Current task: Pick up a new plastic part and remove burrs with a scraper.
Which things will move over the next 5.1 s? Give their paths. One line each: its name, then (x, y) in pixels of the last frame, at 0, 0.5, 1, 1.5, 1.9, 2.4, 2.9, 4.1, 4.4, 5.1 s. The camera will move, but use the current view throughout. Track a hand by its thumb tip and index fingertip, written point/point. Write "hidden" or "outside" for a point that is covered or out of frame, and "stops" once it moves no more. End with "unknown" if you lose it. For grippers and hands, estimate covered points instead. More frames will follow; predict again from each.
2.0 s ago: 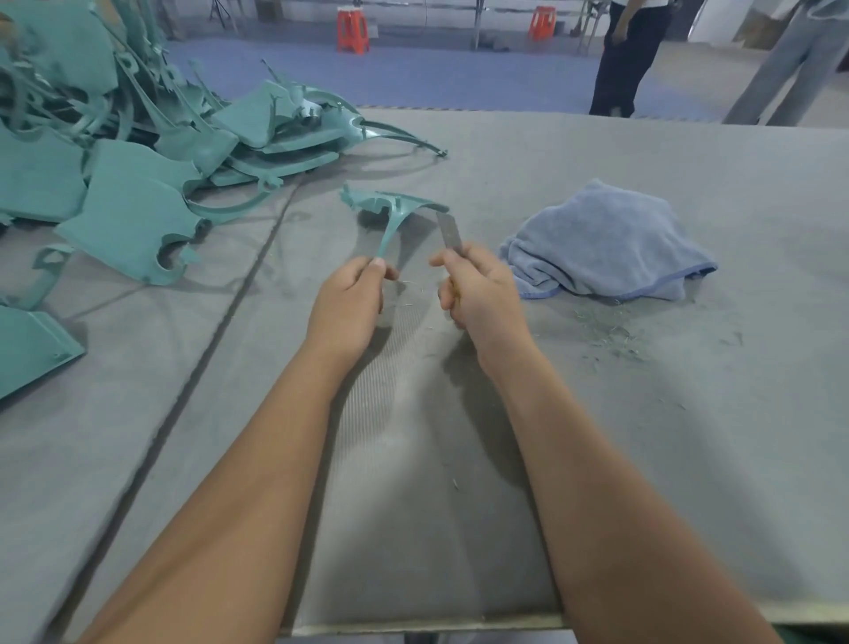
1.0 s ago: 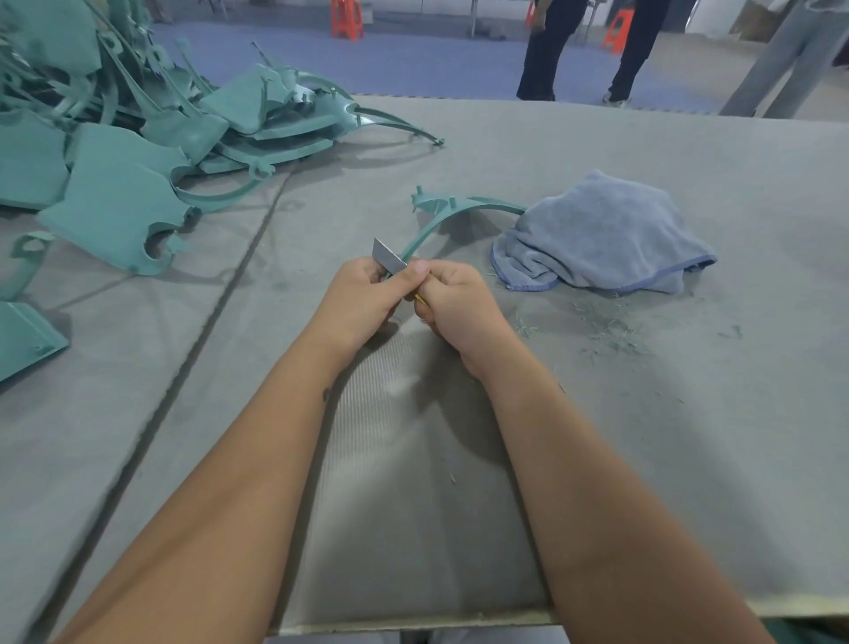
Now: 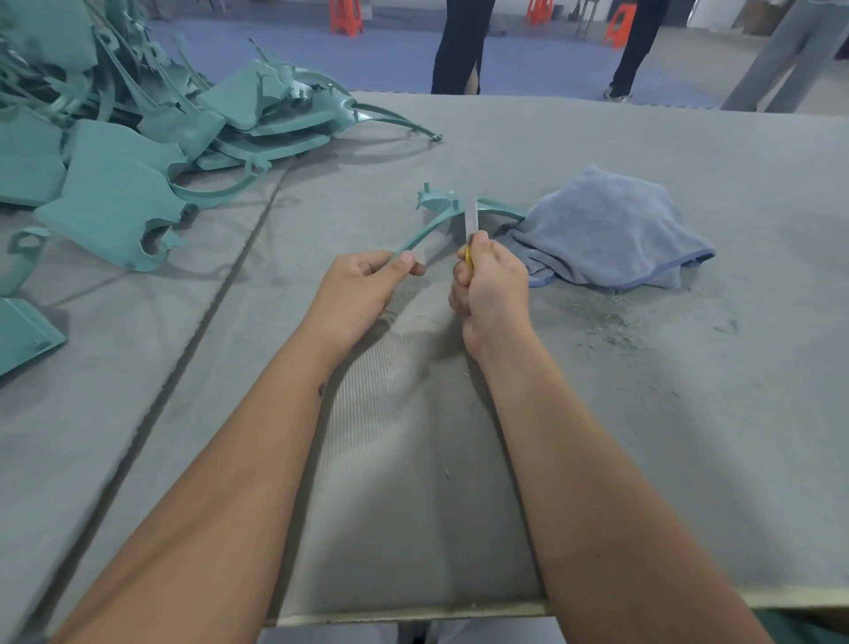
teal plastic panel with a long curved arm: (454, 208) (463, 189) (467, 190) (472, 197) (458, 197) (471, 184) (475, 193) (462, 200) (450, 210) (471, 225)
yellow-handled scraper knife: (471, 244) (395, 292) (404, 284) (409, 278) (446, 252) (400, 288) (404, 269) (412, 274) (413, 269) (426, 257)
left hand: (408, 249)/(422, 270) (327, 212)/(422, 248) (322, 214)/(421, 250) (343, 225)/(411, 257) (328, 225)/(406, 259) (324, 218)/(424, 251) (420, 270)/(425, 248) (386, 254)/(398, 262) (375, 246)/(404, 234) (433, 237)/(409, 271)
right hand: (477, 236)/(460, 255) (395, 272)/(396, 306) (405, 265)/(409, 304) (414, 262)/(420, 300) (450, 241)/(447, 270) (402, 270)/(412, 299) (415, 271)/(420, 301) (416, 255)/(413, 285) (412, 256)/(405, 275) (430, 251)/(415, 276)

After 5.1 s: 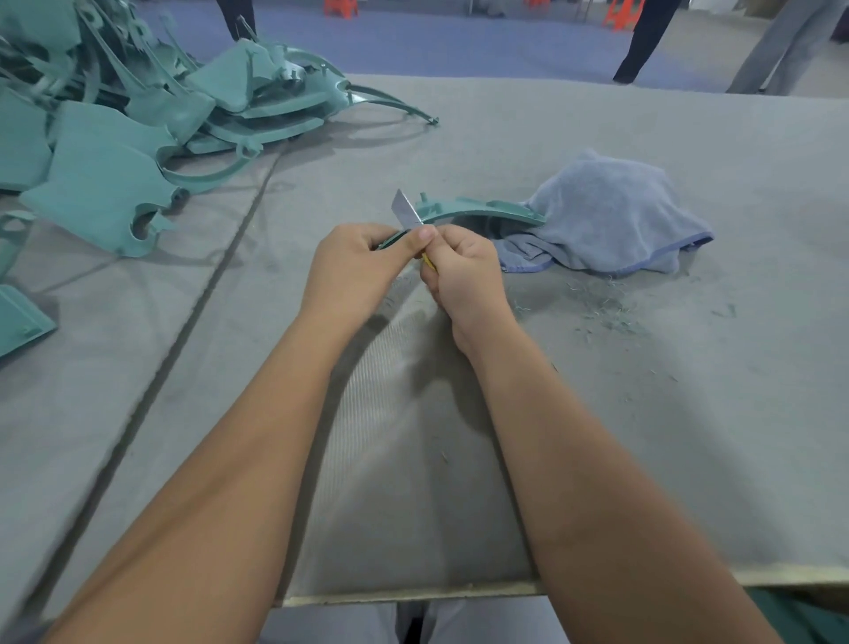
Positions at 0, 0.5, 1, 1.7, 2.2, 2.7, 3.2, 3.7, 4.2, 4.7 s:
teal plastic panel with a long curved arm: (467, 208) (484, 212) (447, 206) (441, 199) (448, 206) (447, 208) (447, 207) (447, 210) (444, 208) (418, 155)
yellow-handled scraper knife: (422, 242) (471, 229) (503, 231) (500, 225) (508, 230) (481, 231) (491, 236) (481, 236) (478, 227) (436, 256)
left hand: (428, 221)/(404, 256) (416, 227)/(393, 265) (379, 214)/(382, 254) (368, 221)/(365, 206) (371, 219)/(377, 216) (375, 221)/(381, 218) (374, 220)/(380, 219) (377, 220)/(382, 218) (371, 219)/(375, 228) (323, 197)/(338, 218)
right hand: (426, 236)/(411, 261) (475, 221)/(460, 240) (513, 228)/(496, 231) (509, 211)/(475, 227) (519, 232)/(498, 241) (485, 231)/(476, 252) (497, 235)/(488, 261) (488, 235)/(480, 262) (481, 227)/(471, 244) (449, 255)/(441, 267)

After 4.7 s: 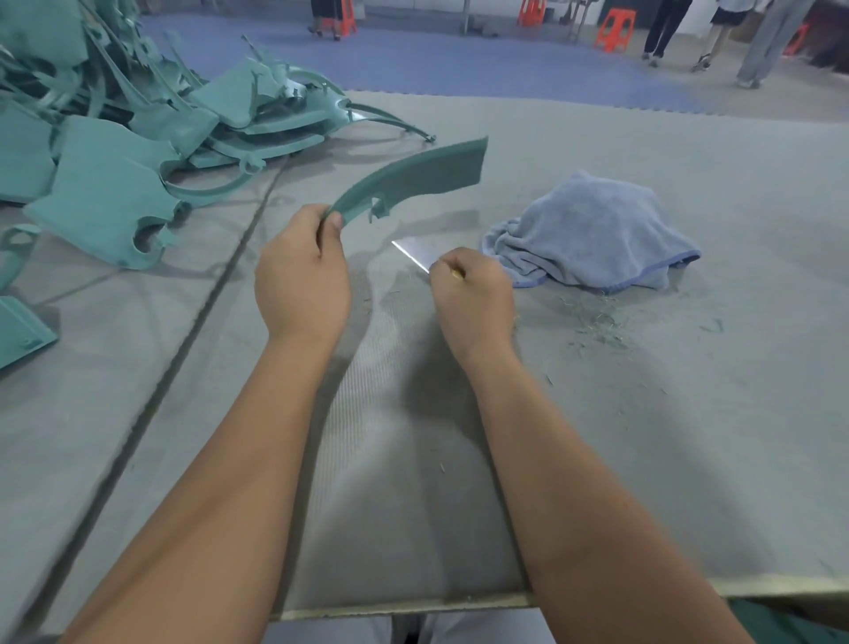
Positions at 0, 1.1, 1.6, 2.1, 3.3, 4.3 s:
teal plastic panel with a long curved arm: (418, 175) (483, 200) (400, 215) (382, 212) (379, 206) (379, 201)
yellow-handled scraper knife: (434, 272) (469, 277) (403, 269) (446, 252) (445, 248) (460, 238)
left hand: (325, 215)/(340, 234) (351, 232)/(328, 206) (364, 240)/(379, 238) (354, 244)/(365, 237) (344, 246)/(356, 238) (349, 249)/(360, 236)
right hand: (447, 271)/(439, 283) (461, 237)/(468, 241) (366, 270)/(373, 291) (430, 242)/(416, 249) (442, 249)/(434, 272) (457, 239)/(444, 257)

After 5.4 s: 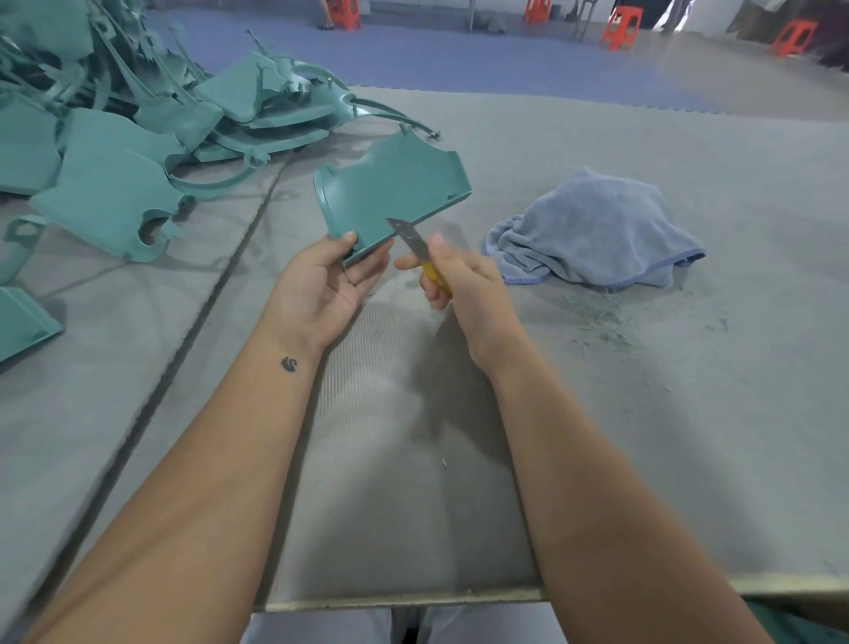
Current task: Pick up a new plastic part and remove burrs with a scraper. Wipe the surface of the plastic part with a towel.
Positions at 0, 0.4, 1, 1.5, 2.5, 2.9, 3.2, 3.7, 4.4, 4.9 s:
teal plastic panel with a long curved arm: (389, 190) (393, 189) (381, 197) (384, 198) (377, 203) (376, 204) (388, 206) (393, 226) stops
yellow-handled scraper knife: (427, 262) (401, 283) (466, 249) (455, 247) (423, 250) (481, 238) (425, 298) stops
left hand: (358, 238)/(371, 221) (373, 245)/(383, 223) (371, 250)/(381, 226) (371, 254)/(381, 232) (353, 239)/(371, 240) (350, 237)/(365, 238) (352, 232)/(362, 231) (355, 235)/(364, 225) stops
right hand: (428, 237)/(398, 269) (403, 270)/(399, 288) (472, 237)/(464, 249) (457, 238)/(450, 249) (418, 255)/(408, 248) (472, 234)/(463, 239) (428, 257)/(422, 262) (562, 287)/(576, 228) (522, 274)/(530, 250) (499, 240)/(504, 202)

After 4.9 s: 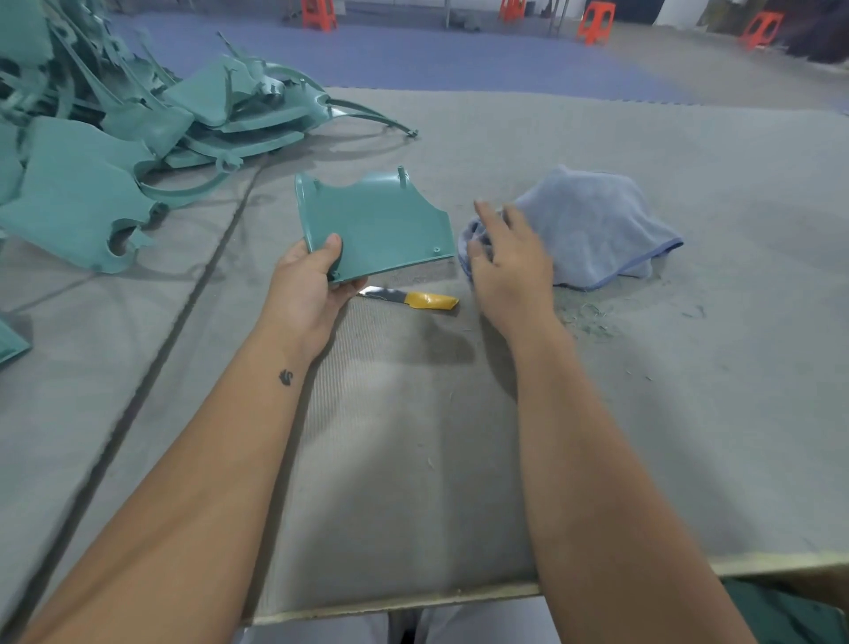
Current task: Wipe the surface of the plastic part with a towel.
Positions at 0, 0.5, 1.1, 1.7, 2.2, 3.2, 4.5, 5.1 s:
teal plastic panel with a long curved arm: (371, 227) (375, 228) (377, 237) (372, 231) (377, 238) (324, 199) (350, 180) (399, 207)
light blue towel: (580, 230) (583, 217) (549, 242) (536, 250) (552, 253) (555, 248) (524, 252) (549, 252)
left hand: (336, 240)/(348, 228) (338, 240)/(349, 228) (354, 246)/(365, 231) (350, 245)/(355, 228) (357, 248)/(361, 225) (351, 243)/(334, 215) (363, 229)/(364, 208) (398, 259)/(398, 225)
right hand: (478, 237)/(482, 200) (572, 205)/(558, 205) (451, 237)/(449, 221) (416, 289)/(397, 291) (468, 267)/(462, 271) (497, 223)/(483, 196) (380, 261)/(418, 285) (498, 210)/(471, 211)

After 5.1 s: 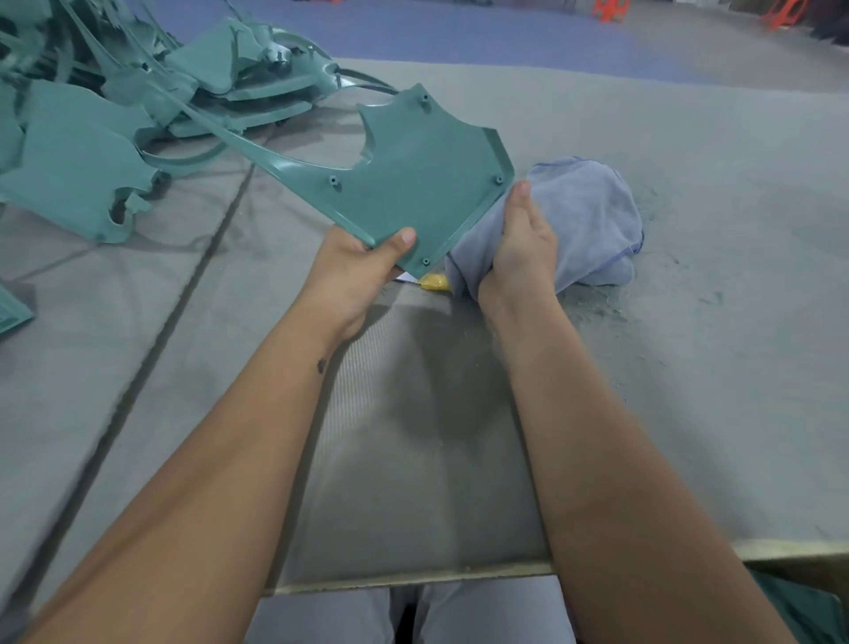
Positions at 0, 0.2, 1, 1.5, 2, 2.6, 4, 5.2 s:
teal plastic panel with a long curved arm: (411, 179) (396, 171) (384, 207) (374, 198) (378, 181) (372, 173) (419, 221) (381, 213)
left hand: (409, 234)/(410, 198) (394, 225)/(396, 192) (389, 243)/(392, 219) (350, 207)/(348, 188) (340, 179)/(353, 160) (339, 177)/(352, 158) (416, 217)/(370, 142) (391, 228)/(399, 192)
right hand: (513, 185)/(486, 185) (542, 185)/(518, 172) (443, 235)/(455, 253) (476, 187)/(473, 209) (455, 211)/(466, 217) (445, 219)/(433, 204) (474, 191)/(468, 179) (429, 203)/(430, 194)

